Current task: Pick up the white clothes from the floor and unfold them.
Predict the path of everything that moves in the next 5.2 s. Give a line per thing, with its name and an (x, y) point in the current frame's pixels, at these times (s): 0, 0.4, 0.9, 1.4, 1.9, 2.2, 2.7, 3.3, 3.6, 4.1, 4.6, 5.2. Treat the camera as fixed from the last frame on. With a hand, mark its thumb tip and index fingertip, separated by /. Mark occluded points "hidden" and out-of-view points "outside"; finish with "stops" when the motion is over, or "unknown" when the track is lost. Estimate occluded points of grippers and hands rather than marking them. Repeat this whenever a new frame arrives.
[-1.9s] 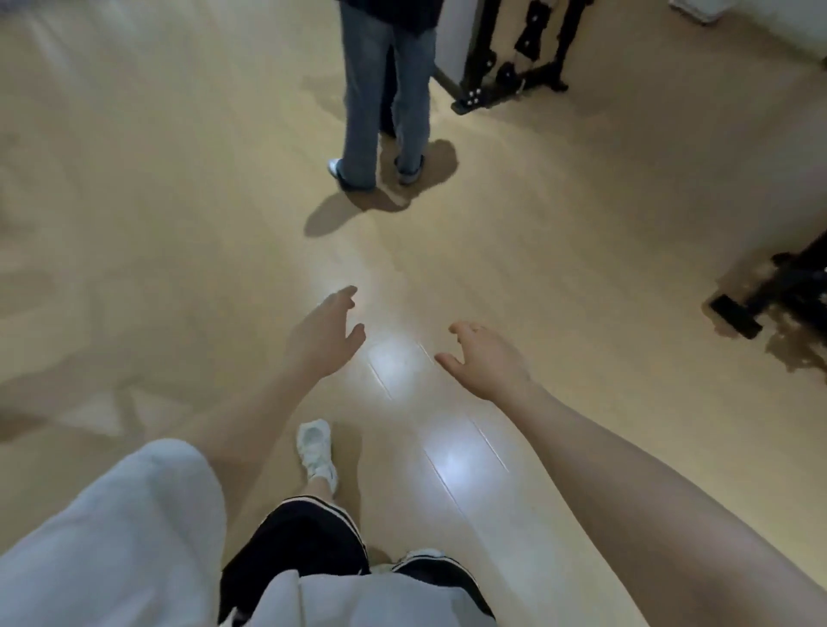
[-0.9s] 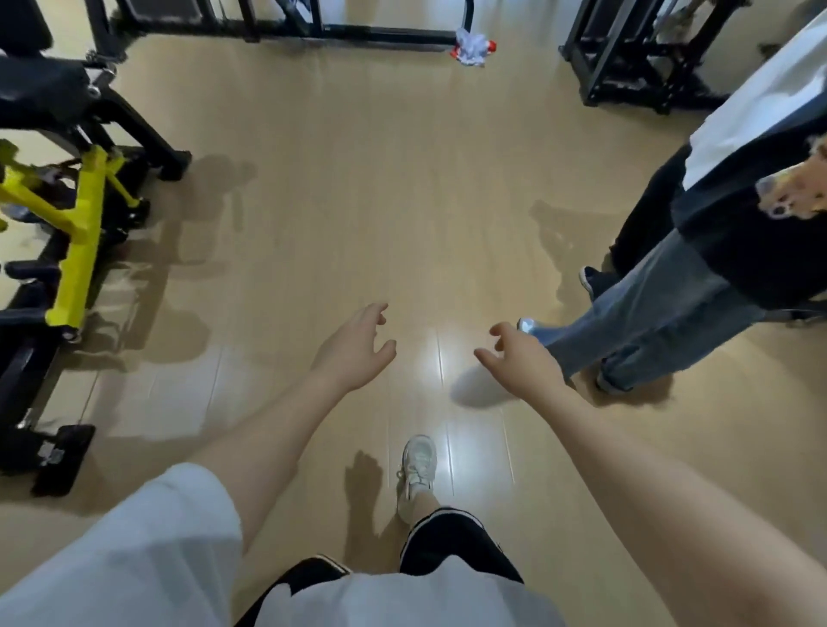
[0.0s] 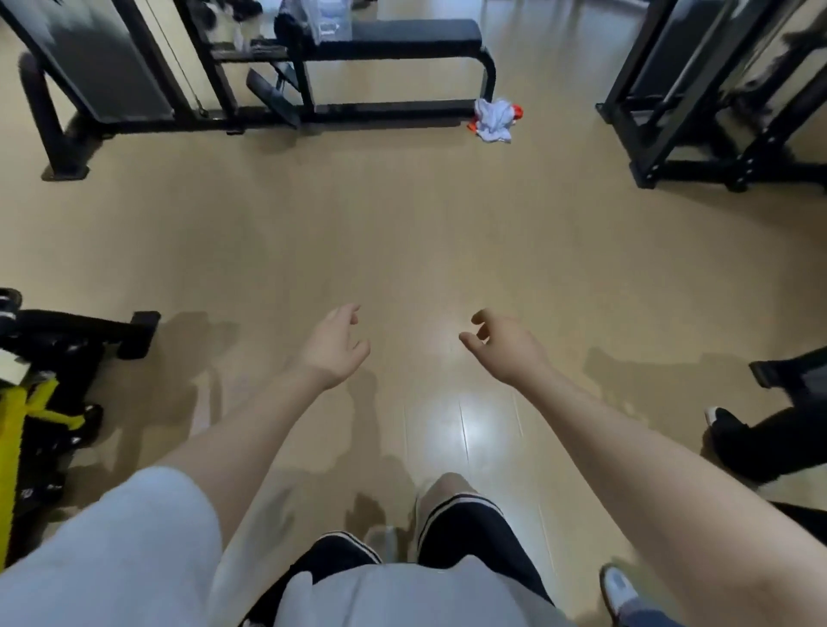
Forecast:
white tank top: (494, 120) (494, 120) (494, 120) (494, 120) (494, 120) (494, 120) (498, 120) (502, 118) (529, 67) outside outside outside
left hand: (362, 342)/(354, 307) (433, 142)/(428, 125) (431, 38)/(424, 29) outside outside outside (510, 74)/(508, 75) (512, 75)/(512, 78) (543, 16)/(541, 24) outside outside outside
right hand: (462, 330)/(474, 318) (505, 136)/(511, 137) (481, 38)/(485, 43) outside outside outside (517, 88)/(517, 93) (518, 75)/(517, 85) (542, 21)/(541, 26) outside outside outside

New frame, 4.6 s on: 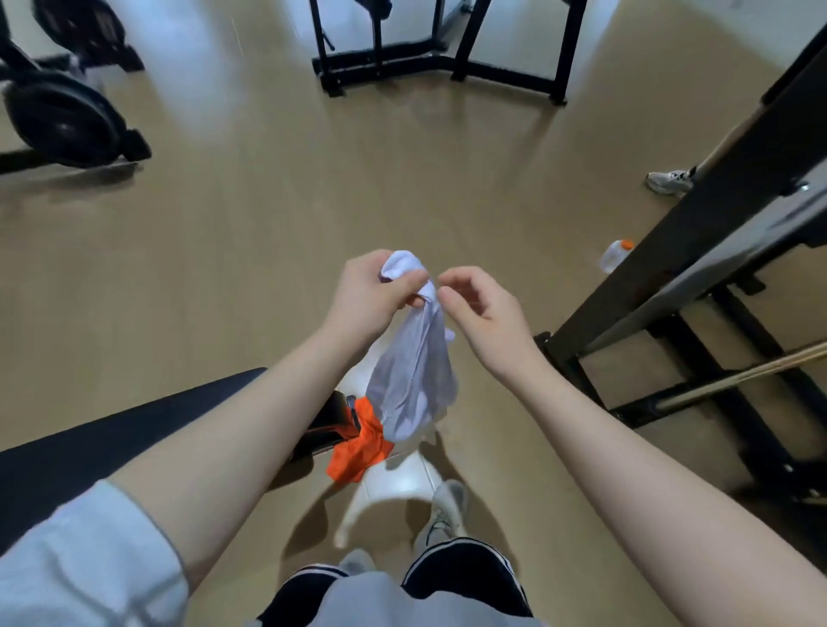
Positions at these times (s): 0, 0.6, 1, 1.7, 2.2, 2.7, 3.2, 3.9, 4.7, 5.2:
white tank top: (413, 359) (347, 417) (347, 392) (446, 421) (452, 409) (492, 439) (462, 434) (444, 375) (404, 443) (390, 420)
left hand: (423, 276)/(417, 286) (339, 321)/(330, 343) (296, 327)/(296, 328) (454, 365)/(456, 378) (433, 387)/(416, 367) (553, 437)/(520, 396) (476, 368)/(475, 388) (460, 285)/(466, 316) (415, 387)/(409, 366) (388, 398)/(384, 379)
right hand: (436, 293)/(434, 284) (368, 352)/(353, 373) (399, 358)/(396, 373) (473, 425)/(487, 427) (509, 377)/(530, 390) (507, 376)/(503, 368) (548, 355)/(537, 354) (460, 393)/(477, 413) (423, 351)/(419, 357) (390, 314)/(379, 319)

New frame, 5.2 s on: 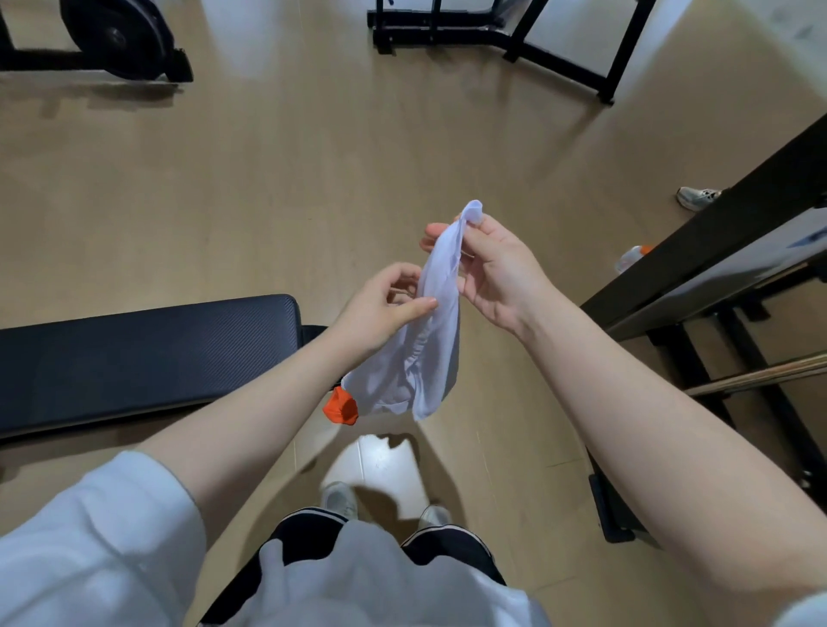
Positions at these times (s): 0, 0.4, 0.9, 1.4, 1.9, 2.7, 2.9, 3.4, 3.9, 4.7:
white tank top: (420, 336) (431, 291) (391, 267) (401, 317) (423, 269) (412, 344) (385, 356) (406, 327) (444, 317) (439, 300)
left hand: (433, 302)/(431, 287) (424, 233)/(428, 237) (361, 197)/(365, 204) (403, 267)/(404, 262) (378, 185)/(396, 182) (399, 275)/(396, 285) (394, 271)/(404, 271) (383, 272)/(369, 263) (407, 303)/(394, 308) (453, 209)/(444, 207)
right hand: (452, 224)/(442, 225) (455, 229)/(454, 226) (431, 288)/(423, 288) (439, 315)/(453, 295) (427, 324)/(423, 335) (436, 272)/(424, 278) (387, 335)/(402, 335) (446, 302)/(444, 296) (513, 221)/(501, 234) (450, 226)/(455, 228)

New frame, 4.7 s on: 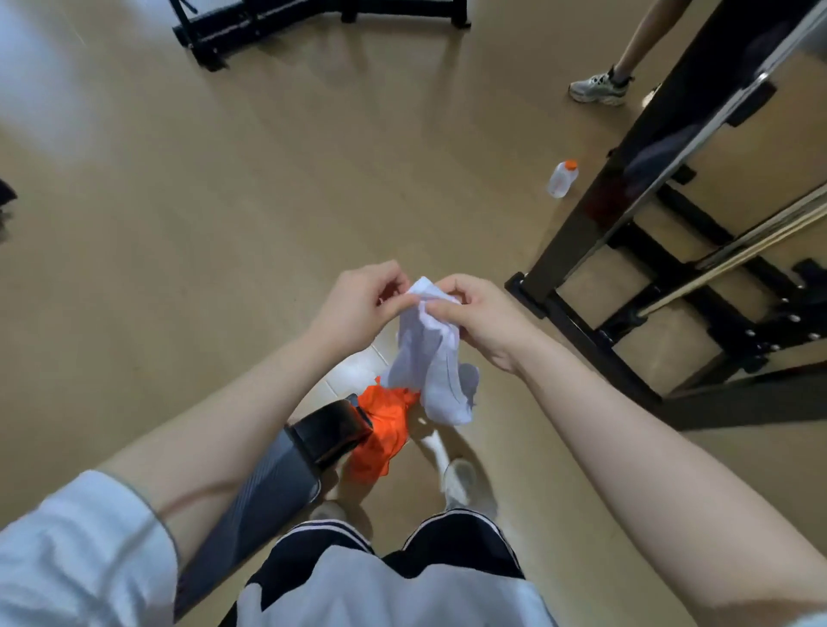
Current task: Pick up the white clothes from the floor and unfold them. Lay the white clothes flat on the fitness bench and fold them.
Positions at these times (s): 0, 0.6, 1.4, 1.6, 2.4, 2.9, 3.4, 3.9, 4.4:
white tank top: (429, 352) (357, 376) (422, 369) (390, 388) (193, 517) (173, 542) (183, 535) (183, 535) (176, 554)
left hand: (418, 294)/(407, 296) (279, 283)/(299, 274) (343, 285)/(350, 266) (286, 333)/(297, 329) outside outside outside outside/(194, 621) outside
right hand: (422, 309)/(429, 309) (419, 425)/(430, 439) (512, 393)/(508, 393) (439, 430)/(439, 430) outside outside outside (258, 553)/(252, 558) (260, 590)/(260, 592)

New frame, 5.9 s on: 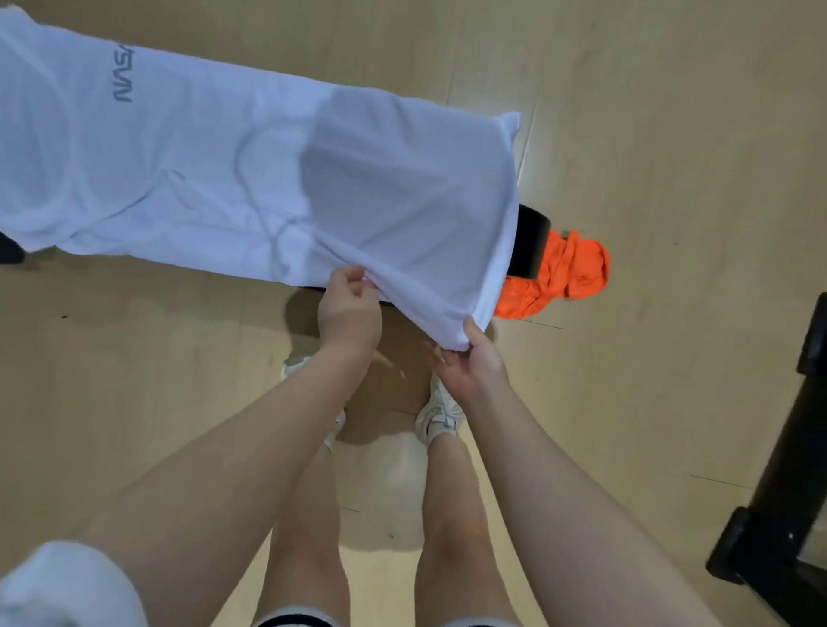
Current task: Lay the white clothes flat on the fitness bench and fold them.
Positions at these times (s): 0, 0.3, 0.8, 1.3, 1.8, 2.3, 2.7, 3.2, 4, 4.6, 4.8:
white tank top: (271, 181) (268, 165) (272, 174) (266, 165) (252, 164) (237, 169) (249, 175) (251, 171) (239, 164) (218, 161) (219, 156)
left hand: (363, 280)/(361, 266) (377, 279)/(383, 244) (396, 267)/(394, 258) (384, 223)/(383, 236) (374, 241)/(359, 244) (355, 272)/(333, 277) (327, 242)/(310, 246) (185, 252)/(186, 239) (160, 242)/(154, 241) (123, 242)/(125, 207) (251, 280)/(276, 266)
right hand: (456, 319)/(446, 313) (519, 273)/(521, 273) (467, 286)/(487, 302) (500, 235)/(517, 226) (462, 240)/(461, 255) (465, 294)/(459, 296) (484, 272)/(490, 289) (277, 275)/(279, 266) (236, 226)/(256, 241) (290, 267)/(302, 242) (393, 294)/(416, 273)

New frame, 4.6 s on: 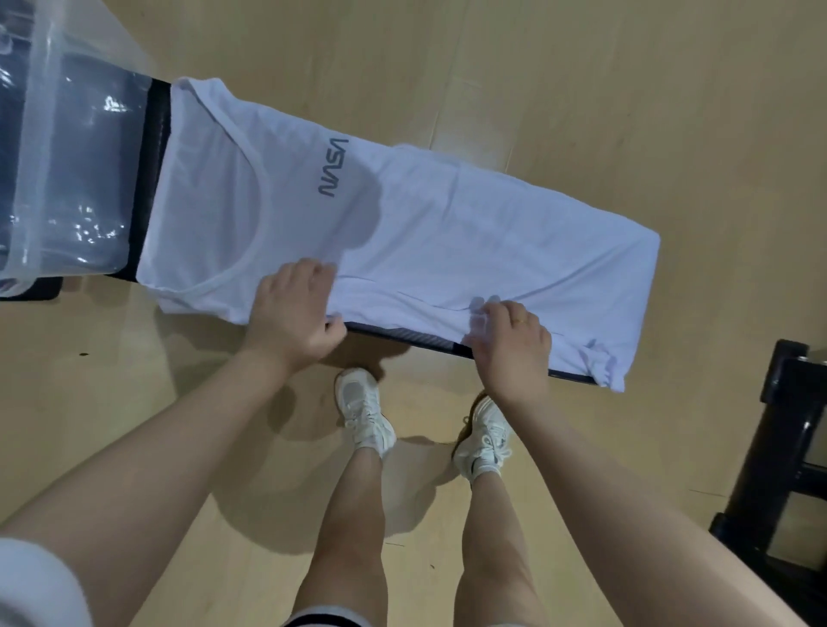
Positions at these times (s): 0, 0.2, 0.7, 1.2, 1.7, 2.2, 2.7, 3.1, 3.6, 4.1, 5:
white tank top: (398, 239) (401, 235) (440, 246) (430, 254) (414, 237) (425, 244) (415, 245) (451, 199) (441, 214) (418, 225) (481, 231)
left hand: (329, 321)/(321, 284) (458, 360)/(463, 342) (519, 359)/(503, 320) (469, 327)/(440, 278) (401, 297)/(393, 245) (441, 130)/(436, 135) (441, 159)/(420, 184) (442, 96)/(419, 105) (389, 151)/(420, 134) (501, 222)/(489, 223) (590, 261)/(578, 265)
right hand: (476, 343)/(487, 321) (561, 367)/(576, 348) (616, 356)/(632, 368) (509, 381)/(488, 337) (519, 334)/(523, 297) (529, 166)/(518, 175) (502, 182)/(499, 210) (559, 131)/(567, 143) (606, 239)/(601, 213) (635, 242)/(618, 223) (650, 223)/(662, 240)

